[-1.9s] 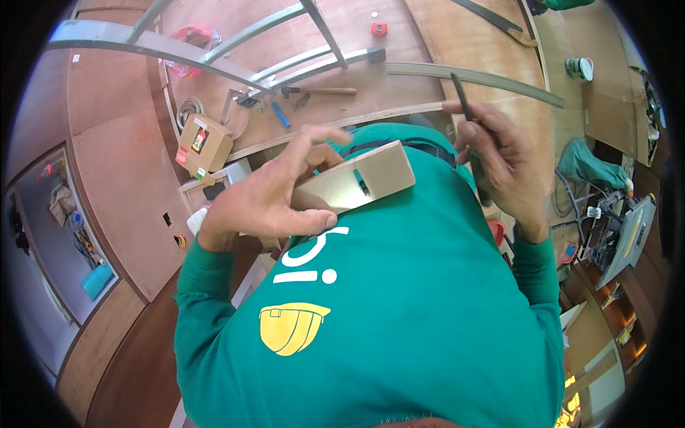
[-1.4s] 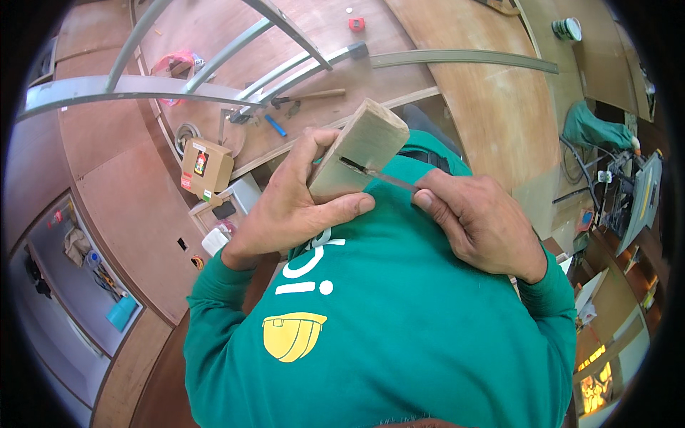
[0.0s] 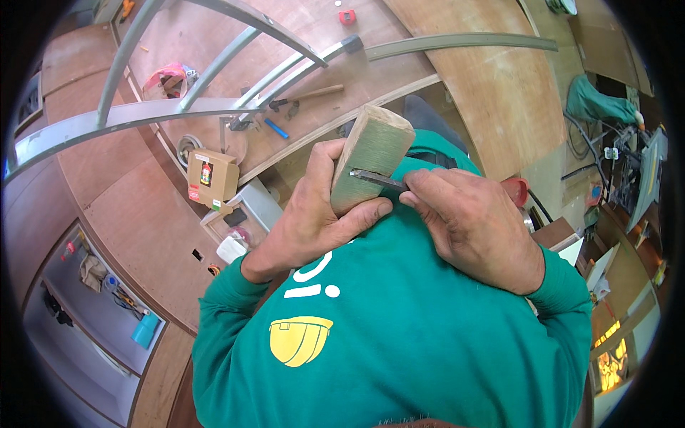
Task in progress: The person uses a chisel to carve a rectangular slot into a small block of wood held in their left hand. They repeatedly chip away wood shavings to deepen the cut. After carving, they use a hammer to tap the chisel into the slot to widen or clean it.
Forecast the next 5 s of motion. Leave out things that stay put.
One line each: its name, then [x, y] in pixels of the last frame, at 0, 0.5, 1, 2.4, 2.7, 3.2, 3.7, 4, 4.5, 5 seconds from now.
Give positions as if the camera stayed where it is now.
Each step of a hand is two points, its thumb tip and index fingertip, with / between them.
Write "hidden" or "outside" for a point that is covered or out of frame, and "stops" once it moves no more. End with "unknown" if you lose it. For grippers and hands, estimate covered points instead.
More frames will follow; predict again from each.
wooden hand plane block: [370, 160] [356, 143] [363, 162] [312, 186] [302, 182] [256, 133] [296, 67] [311, 56] [325, 49] [339, 38]
narrow chisel: [387, 182] [386, 171] [401, 80] hidden hidden [385, 81] stops
metal plane blade: [292, 110] [292, 110] [292, 110] [299, 115] [297, 114] [292, 112] [346, 97] [361, 102] [357, 90] [371, 67]
left hand: [384, 211]/[360, 145] [364, 173]/[347, 128] [346, 155]/[365, 160] [317, 189]/[315, 182] [310, 181]/[303, 177] [271, 138]/[259, 122] [328, 84]/[313, 58] [339, 82]/[325, 53] [342, 78]/[340, 47] [353, 58]/[352, 35]
right hand: [409, 205]/[426, 198] [418, 183]/[431, 180] [396, 85]/[393, 82] [308, 104]/[306, 100] [308, 108]/[306, 103] [316, 100]/[318, 98] [366, 84]/[367, 82] [378, 88]/[377, 85] [374, 76]/[375, 75] [378, 52]/[384, 56]

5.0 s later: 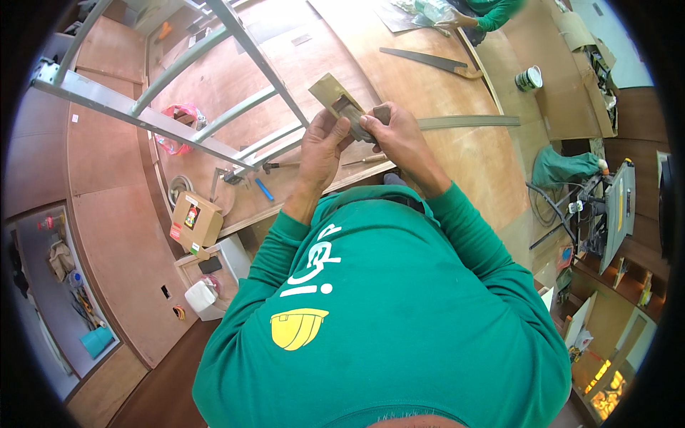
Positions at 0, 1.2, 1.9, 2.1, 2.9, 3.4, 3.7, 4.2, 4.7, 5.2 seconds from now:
wooden hand plane block: [338, 104] [342, 101] [352, 108] [349, 110] [344, 159] [307, 220] [275, 222] [236, 213] [233, 158] [233, 140]
metal plane blade: [358, 122] [362, 121] [353, 130] [352, 133] [336, 170] [290, 192] [245, 192] [185, 221] [205, 180] [214, 169]
claw hammer: [283, 165] [283, 165] [283, 165] [283, 165] [283, 165] [283, 165] [287, 160] [275, 172] [280, 185] [295, 176]
left hand: [346, 119]/[347, 104] [346, 115]/[345, 99] [359, 125]/[354, 109] [357, 126]/[353, 109] [349, 172]/[349, 161] [306, 222]/[311, 215] [281, 224]/[281, 219] [226, 221]/[246, 207] [207, 171]/[245, 154] [195, 153]/[253, 139]
right hand: [363, 116]/[367, 122] [369, 111]/[368, 106] [373, 127]/[372, 115] [372, 128]/[372, 121] [361, 163]/[359, 167] [314, 169]/[317, 161] [296, 169]/[294, 163] [290, 185]/[288, 178] [300, 181]/[298, 167] [314, 179]/[312, 164]

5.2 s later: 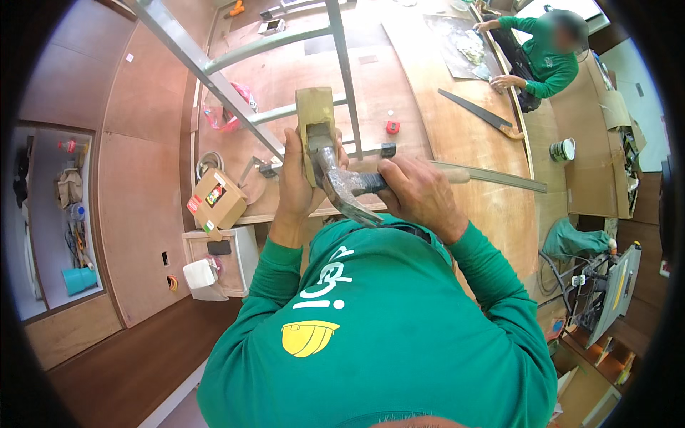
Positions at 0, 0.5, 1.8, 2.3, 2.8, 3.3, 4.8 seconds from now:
wooden hand plane block: [318, 131] [365, 161] [397, 193] [395, 182] [397, 175] [394, 169] [399, 166]
claw hammer: [372, 183] [438, 153] [461, 163] [450, 160] [452, 144] stops
left hand: [277, 129]/[335, 136] [378, 188]/[370, 119] [401, 193]/[416, 152] [401, 186]/[419, 156] [392, 176]/[408, 150] [383, 176]/[394, 155] [392, 180]/[402, 138]
right hand: [380, 192]/[385, 177] [392, 180]/[391, 137] [432, 194]/[432, 179] [419, 210]/[414, 178] [424, 183]/[420, 165] [424, 162]/[417, 164] [431, 167]/[424, 157]

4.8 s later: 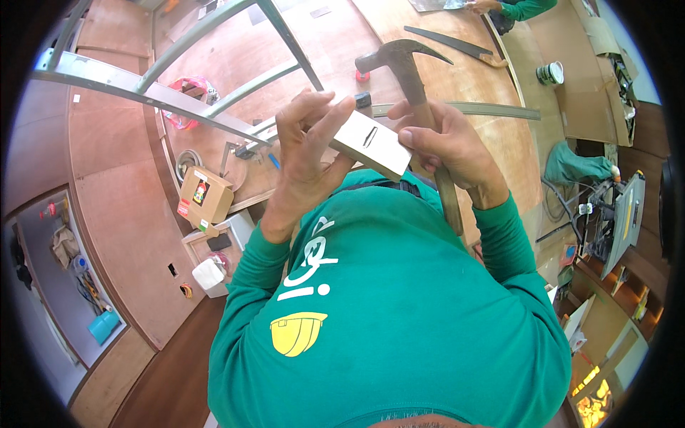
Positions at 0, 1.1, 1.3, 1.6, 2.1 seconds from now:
wooden hand plane block: [364, 137] [360, 179] [360, 179] [362, 179] [356, 172]
claw hammer: [417, 102] [410, 170] [406, 172] [409, 171] [412, 157]
left hand: [361, 152]/[358, 106] [347, 187]/[345, 158] [346, 187]/[345, 157] [345, 187]/[345, 159] [344, 184]/[338, 155]
right hand: [402, 133]/[393, 118] [408, 194]/[405, 176] [407, 194]/[406, 178] [407, 193]/[408, 178] [412, 184]/[406, 163]

